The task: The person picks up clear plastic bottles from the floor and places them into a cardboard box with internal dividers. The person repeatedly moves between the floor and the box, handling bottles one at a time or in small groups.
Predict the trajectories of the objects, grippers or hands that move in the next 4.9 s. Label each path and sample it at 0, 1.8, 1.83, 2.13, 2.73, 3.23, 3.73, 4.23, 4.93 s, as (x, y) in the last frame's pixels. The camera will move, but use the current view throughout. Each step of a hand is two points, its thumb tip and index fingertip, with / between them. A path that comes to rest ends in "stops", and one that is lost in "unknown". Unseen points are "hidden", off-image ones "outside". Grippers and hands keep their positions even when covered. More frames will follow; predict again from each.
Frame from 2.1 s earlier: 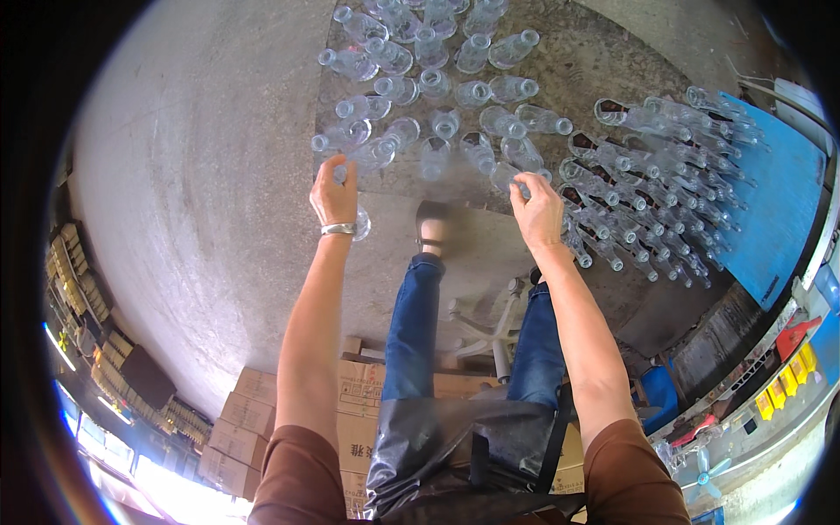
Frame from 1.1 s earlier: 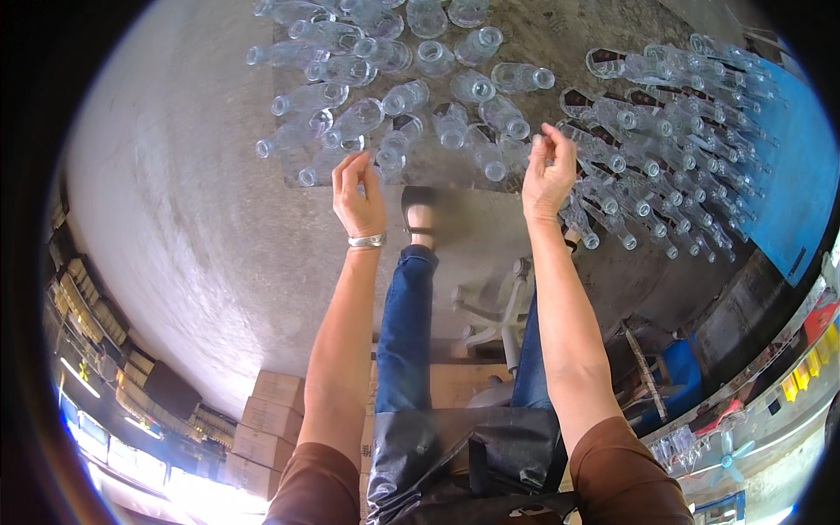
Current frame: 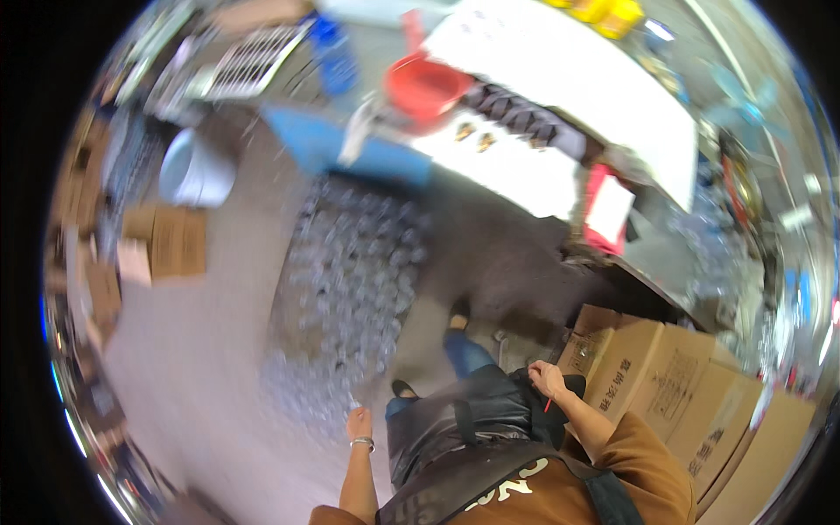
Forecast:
bunch of clear bottles with dark decals: hidden (711, 221) (711, 220) (712, 231) (704, 239) (494, 319) (345, 436) (385, 462) (378, 448)
bunch of three clear bottles: hidden (714, 266) (715, 264) (706, 269) (701, 282) (673, 246) (403, 320) (277, 360) (292, 345)
left hand: (368, 412)/(365, 410) (713, 214)/(716, 202) (715, 214)/(719, 202) (718, 233)/(724, 224) (719, 246)/(720, 233) (527, 320)/(513, 295) (357, 444)/(341, 440) (382, 466)/(375, 467) (382, 458)/(376, 459)
right hand: (530, 369)/(530, 368) (728, 258)/(733, 257) (729, 255)/(734, 254) (725, 247)/(727, 245) (727, 269)/(728, 270) (708, 241)/(708, 233) (391, 305)/(386, 290) (257, 364)/(251, 355) (279, 355)/(273, 349)

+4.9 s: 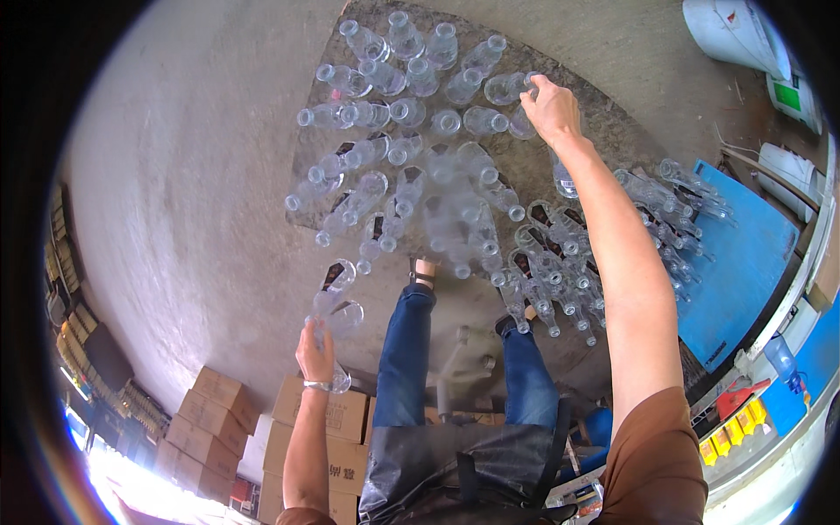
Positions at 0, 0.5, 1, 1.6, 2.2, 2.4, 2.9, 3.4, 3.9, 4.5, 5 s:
bunch of clear bottles with dark decals: (336, 312) (316, 277) (311, 252) (331, 266) (351, 295) (356, 305) (422, 260) (424, 238) hidden hidden hidden
bunch of three clear bottles: (530, 121) (522, 130) (536, 153) (537, 162) stops
left hand: (324, 331)/(315, 318) (300, 282)/(291, 274) (298, 249)/(283, 239) (325, 255)/(294, 244) (331, 267)/(293, 257) (335, 286)/(305, 274) (416, 258)/(414, 249) (411, 257)/(395, 242) (426, 361)/(421, 343) (619, 353)/(611, 342) (663, 458)/(666, 449)
right hand: (523, 94)/(530, 78) (522, 113)/(534, 105) (550, 130)/(563, 123) (559, 149)/(573, 143) (587, 194)/(598, 183) (597, 229)/(600, 215) (596, 293)/(592, 282) (585, 349)/(581, 340) (532, 450)/(527, 448) (543, 491)/(536, 486) outside

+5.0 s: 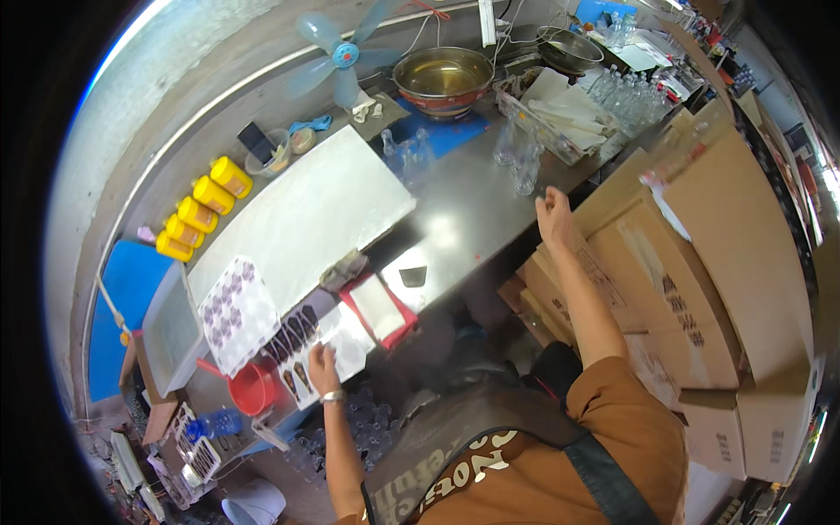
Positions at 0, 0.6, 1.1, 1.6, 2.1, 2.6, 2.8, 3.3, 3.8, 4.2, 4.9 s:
bunch of clear bottles with dark decals: (409, 157) (409, 167) (413, 162) (422, 168) (415, 188) (415, 180) (383, 247) (414, 522) outside outside (529, 518)
bunch of three clear bottles: (518, 157) (524, 163) (516, 161) (518, 169) (517, 168) (524, 167) (484, 165) (363, 389) (392, 498) (438, 516) (453, 516)
left hand: (329, 349)/(323, 342) (410, 167)/(398, 155) (419, 150)/(408, 144) (417, 143)/(398, 139) (403, 145)/(388, 149) (410, 144)/(393, 144) (385, 229)/(362, 225) (395, 509)/(381, 513) outside outside (531, 521)/(528, 524)
right hand: (538, 200)/(549, 191) (537, 136)/(546, 136) (514, 131)/(518, 123) (513, 138)/(520, 131) (511, 137)/(516, 129) (522, 135)/(530, 128) (485, 130)/(489, 123) (328, 390)/(319, 381) (378, 517)/(370, 515) outside outside

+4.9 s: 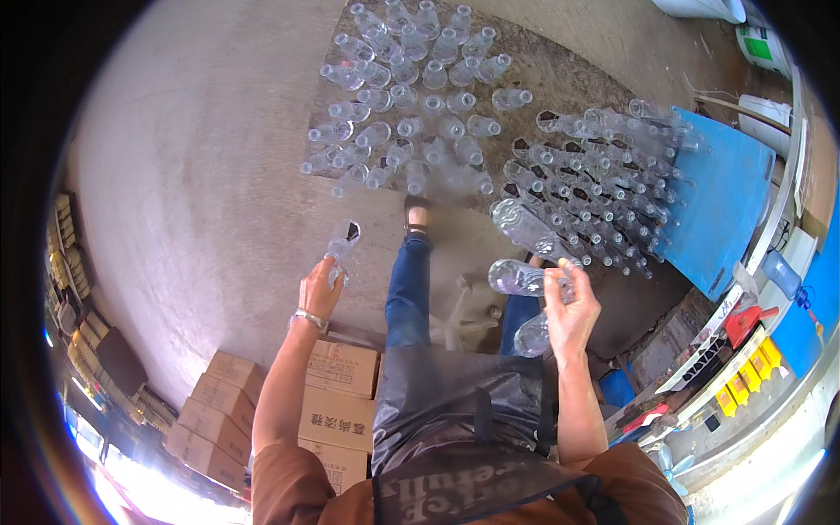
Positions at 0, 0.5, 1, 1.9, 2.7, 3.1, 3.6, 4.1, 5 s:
bunch of clear bottles with dark decals: (339, 259) (393, 236) (402, 234) (358, 256) (353, 269) (355, 269) (334, 254) (274, 189) (302, 132)
bunch of three clear bottles: (528, 273) (478, 227) (469, 222) (538, 157) (524, 142) (530, 143) (510, 135) (491, 130) (491, 130)
left hand: (340, 275)/(334, 260) (403, 243)/(402, 228) (436, 228)/(435, 212) (376, 259)/(377, 244) (357, 277)/(357, 261) (358, 276)/(358, 261) (330, 255)/(327, 242) (262, 176)/(256, 171) (299, 111)/(291, 100)
right hand: (549, 276)/(560, 262) (471, 239)/(483, 229) (467, 234)/(476, 219) (567, 129)/(569, 128) (553, 101)/(552, 100) (571, 107)/(571, 101) (528, 118)/(529, 116) (519, 129)/(522, 128) (526, 169)/(526, 165)

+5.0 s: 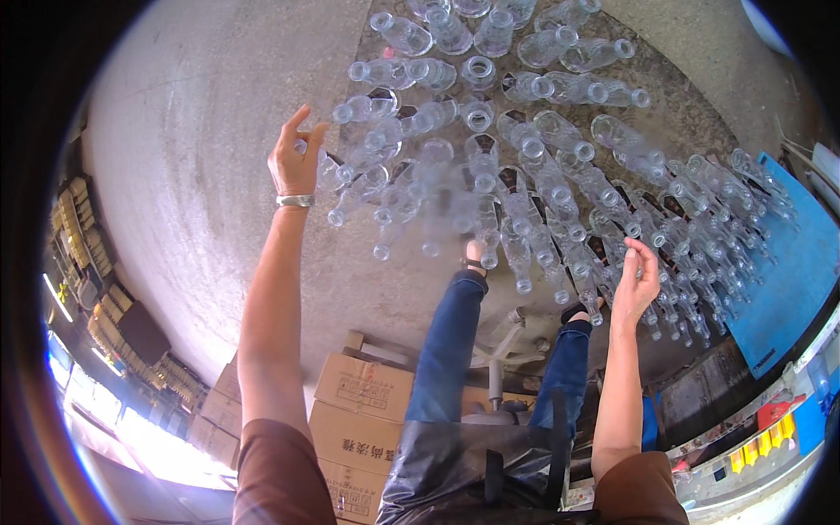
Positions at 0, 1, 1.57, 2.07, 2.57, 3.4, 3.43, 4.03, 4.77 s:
bunch of clear bottles with dark decals: (328, 155) (334, 132) hidden hidden hidden hidden hidden hidden hidden
left hand: (322, 129)/(308, 112) (296, 158)/(278, 156) (464, 417)/(445, 376) (629, 390)/(626, 366) (684, 428)/(688, 414) outside outside stops
right hand: (630, 251)/(630, 243) (580, 360)/(581, 354) (544, 445)/(577, 426) (585, 443)/(567, 432) outside outside outside outside outside

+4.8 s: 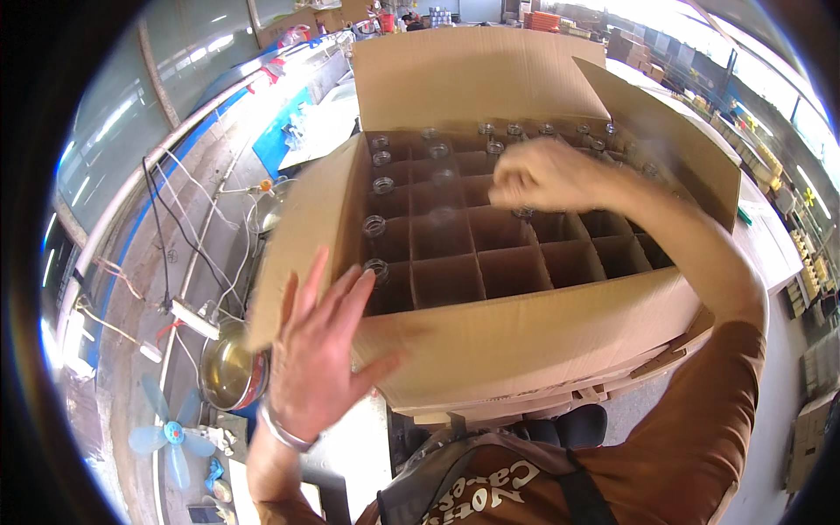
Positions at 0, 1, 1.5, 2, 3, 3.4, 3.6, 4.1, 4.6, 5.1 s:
cardboard box with dividers: (505, 243) (520, 256) stops
bunch of plain clear bottles: (375, 249) (365, 220) (168, 349) outside (212, 496) (198, 501) (199, 499) (205, 487) stops
bunch of three plain clear bottles: (520, 207) (564, 190) (339, 340) (178, 457) (227, 459) (219, 464) (217, 472) (206, 473) stops
left hand: (397, 342)/(376, 267) (459, 224)/(459, 191) (157, 171)/(152, 163) (164, 505)/(152, 501) (209, 473)/(200, 472) (208, 481)/(201, 484) (210, 476)/(209, 482) (210, 488)/(204, 488) (143, 436)/(132, 419) (399, 204)/(383, 167)
right hand: (505, 194)/(514, 180) (533, 164)/(544, 142) unknown

